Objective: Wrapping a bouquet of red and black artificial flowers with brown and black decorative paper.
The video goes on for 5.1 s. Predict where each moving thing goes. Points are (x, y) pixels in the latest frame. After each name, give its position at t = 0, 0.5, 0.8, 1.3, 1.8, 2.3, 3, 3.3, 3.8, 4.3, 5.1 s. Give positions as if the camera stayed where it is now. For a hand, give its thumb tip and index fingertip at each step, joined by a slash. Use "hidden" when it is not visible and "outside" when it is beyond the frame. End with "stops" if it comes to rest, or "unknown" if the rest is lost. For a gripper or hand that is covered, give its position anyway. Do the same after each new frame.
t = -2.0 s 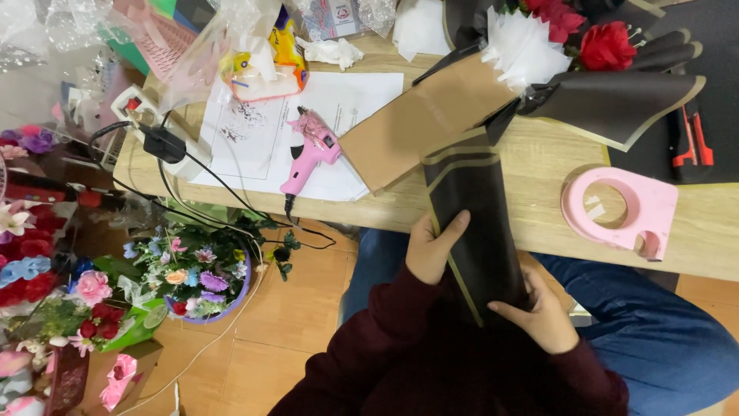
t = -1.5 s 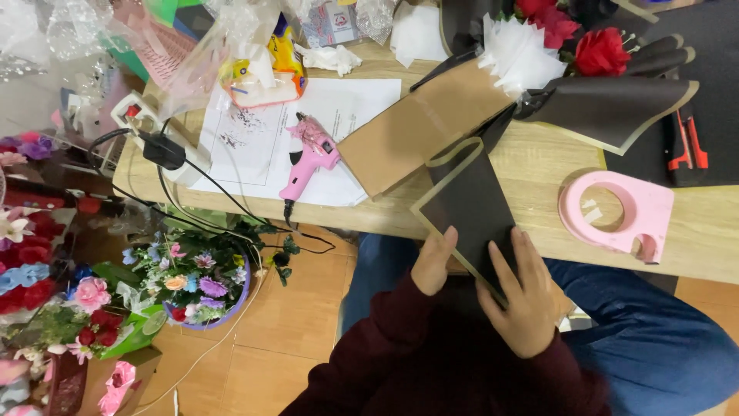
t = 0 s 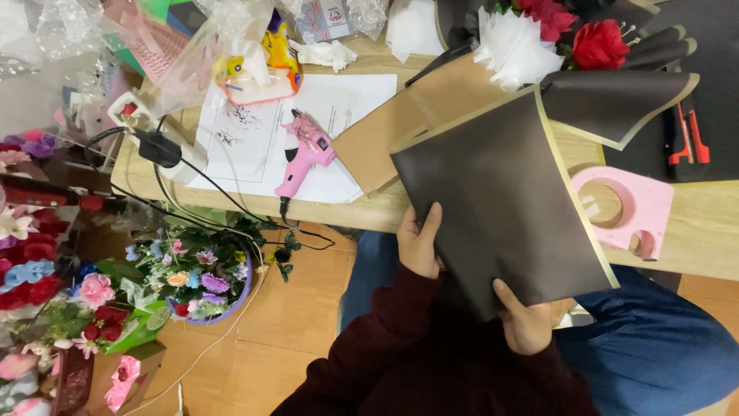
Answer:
black gold-edged wrapping paper sheet: (502, 206) (504, 211) (521, 240) (538, 245) (481, 250) (482, 247) (489, 242) (486, 254) (492, 249) (485, 244) (481, 247)
left hand: (437, 206)/(433, 192) (436, 202)/(424, 182) (461, 227)/(453, 192) (464, 233)/(464, 207) (474, 250)/(473, 218) (468, 248)/(479, 222) (460, 283)/(473, 214) (462, 242)/(478, 215) (453, 236)/(464, 205) (468, 214)/(459, 180) (457, 205)/(422, 171)
right hand: (500, 283)/(520, 257) (553, 286)/(559, 271) (712, 317)/(593, 262) (571, 263)/(584, 257) (465, 354)/(483, 264) (465, 332)/(481, 262) (460, 318)/(479, 255) (495, 287)/(505, 248) (502, 289)/(505, 275) (511, 284)/(513, 263) (521, 276)/(515, 254)

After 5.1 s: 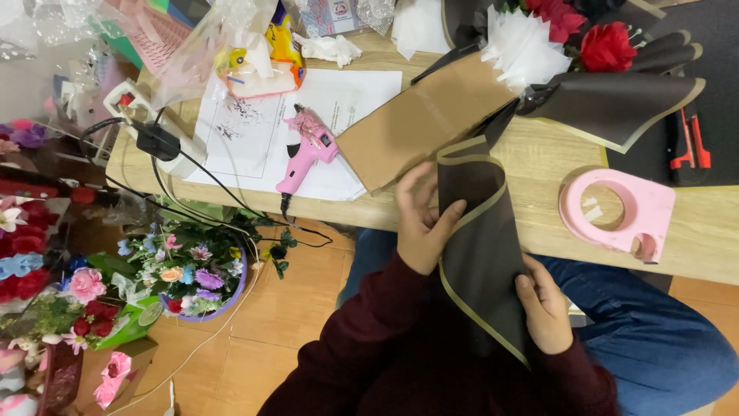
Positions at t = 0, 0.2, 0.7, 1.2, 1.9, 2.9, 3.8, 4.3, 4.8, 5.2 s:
black gold-edged wrapping paper sheet: (483, 248) (483, 248) (511, 229) (495, 237) (492, 234) (501, 265) (513, 264) (492, 246) (497, 239) (517, 234)
left hand: (461, 206)/(427, 171) (455, 199)/(463, 193) (460, 203)/(463, 183) (476, 230)/(479, 204) (492, 246)/(488, 199) (492, 243)/(469, 175) (475, 240)/(466, 168) (483, 227)/(480, 218) (489, 219)/(490, 212) (514, 221)/(503, 199)
right hand: (521, 278)/(515, 256) (522, 272)/(505, 261) (536, 317)/(543, 258) (524, 287)/(530, 252) (486, 301)/(485, 272) (520, 284)/(521, 269) (532, 277)/(531, 260) (509, 285)/(517, 278) (521, 307)/(523, 269) (501, 280)/(502, 273)

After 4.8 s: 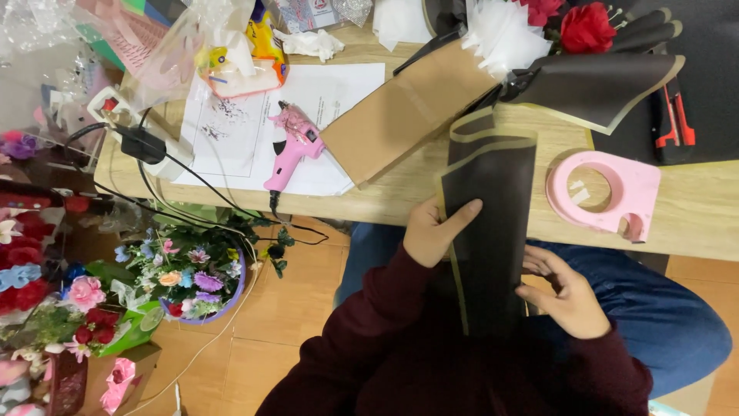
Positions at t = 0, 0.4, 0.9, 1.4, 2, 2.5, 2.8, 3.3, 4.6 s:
black gold-edged wrapping paper sheet: (488, 225) (507, 219) (612, 197) (545, 212) (521, 221) (517, 228) (531, 230) (525, 235) (509, 240)
left hand: (477, 205)/(479, 198) (501, 205)/(491, 184) (524, 236)/(518, 217) (481, 244)/(477, 237) (481, 255)/(470, 239) (470, 251)/(467, 248) (470, 253)/(463, 246) (459, 253)/(456, 248) (461, 267)/(464, 256)
right hand: (515, 292)/(516, 254) (494, 266)/(495, 259) (549, 251)/(558, 244) (505, 259)/(510, 252) (501, 260)/(503, 254) (490, 266)/(499, 253) (482, 266)/(491, 253) (559, 263)/(586, 222) (554, 200)/(573, 187)

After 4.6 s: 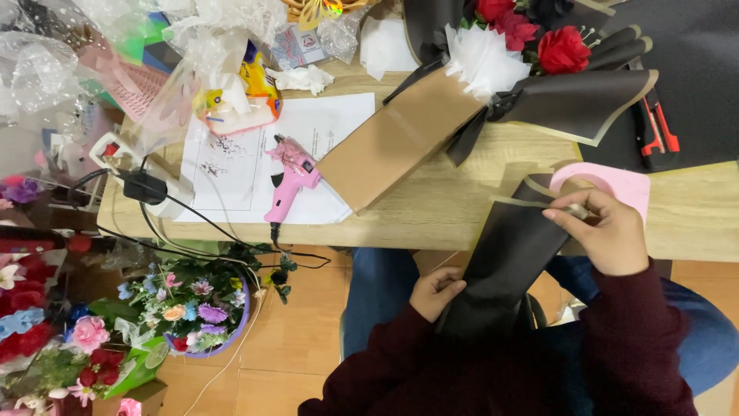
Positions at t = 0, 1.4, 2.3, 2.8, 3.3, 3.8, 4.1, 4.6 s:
black gold-edged wrapping paper sheet: (508, 254) (475, 253) (549, 236) (550, 238) (580, 232) (676, 234) (703, 233) (663, 248)
red and black flower bouquet on cardboard base: (485, 59) (485, 59) (485, 59) (485, 59) (485, 59) (482, 58) (500, 67) (465, 181)
left hand: (464, 284)/(466, 273) (450, 276)/(447, 271) (462, 270)/(467, 265) (471, 270)/(471, 259) (461, 221)/(451, 189) (412, 124)/(378, 85) (439, 163)/(410, 134) (438, 292)/(396, 241)
right hand: (548, 214)/(565, 200) (482, 279)/(484, 274) (466, 285)/(487, 256) (475, 275)/(503, 245) (492, 269)/(514, 244) (588, 272)/(588, 281) (588, 268)/(586, 276) (564, 297)/(560, 306)

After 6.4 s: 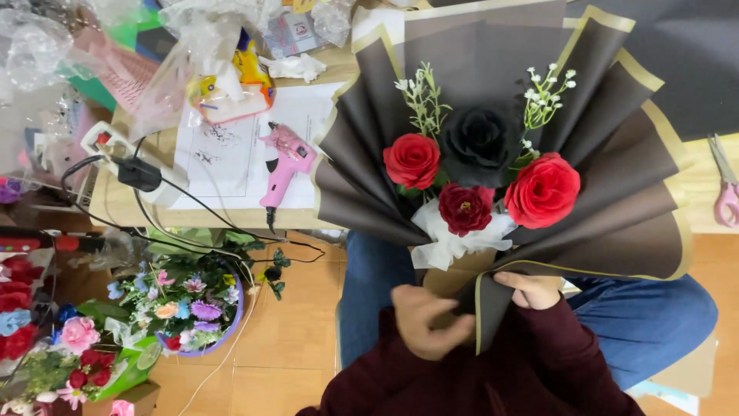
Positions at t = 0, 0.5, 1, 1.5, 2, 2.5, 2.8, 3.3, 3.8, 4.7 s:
black gold-edged wrapping paper sheet: (595, 245) (596, 251) (590, 234) (573, 230) (573, 232) (574, 227) (582, 230) (576, 226) (569, 221) (571, 222)
left hand: (456, 310)/(458, 307) (493, 272)/(490, 258) (486, 256)/(493, 251) (486, 254)/(489, 245) (480, 249)/(486, 246) (468, 244)/(481, 247) (470, 244)/(487, 244) (477, 240)/(484, 243) (483, 248)/(474, 252) (486, 243)/(476, 245)
right hand: (497, 274)/(500, 256) (494, 272)/(500, 283) (502, 267)/(512, 257) (533, 262)/(540, 245) (535, 267)/(540, 251) (533, 269)/(536, 253) (532, 269)/(535, 254) (507, 260)/(509, 244) (499, 259)/(502, 242) (509, 250)/(507, 237)

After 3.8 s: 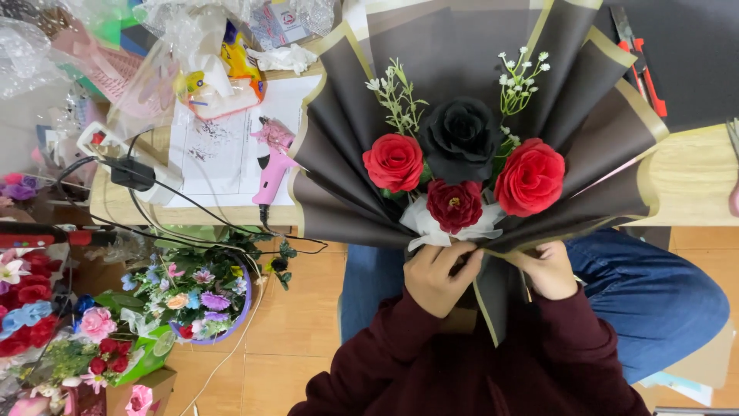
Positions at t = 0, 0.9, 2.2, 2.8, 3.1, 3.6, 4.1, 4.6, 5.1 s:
black gold-edged wrapping paper sheet: (572, 217) (572, 220) (581, 215) (577, 214) (572, 218) (567, 183) (540, 137) (606, 182) (673, 240)
red and black flower bouquet on cardboard base: (454, 201) (464, 195) (454, 202) (454, 201) (454, 201) (452, 161) (445, 115) (449, 123) (449, 123)
left hand: (478, 247)/(469, 252) (480, 244)/(470, 246) (486, 245)/(478, 247) (481, 241)/(477, 248) (485, 240)/(478, 248) (483, 217)/(476, 215) (491, 156)/(486, 157) (506, 206)/(501, 205) (527, 262)/(524, 260)
right hand: (500, 255)/(503, 237) (508, 247)/(507, 233) (499, 250)/(504, 231) (496, 249)/(501, 231) (499, 249)/(504, 229) (504, 218)/(508, 205) (511, 172)/(515, 168) (535, 223)/(547, 197) (540, 262)/(568, 232)

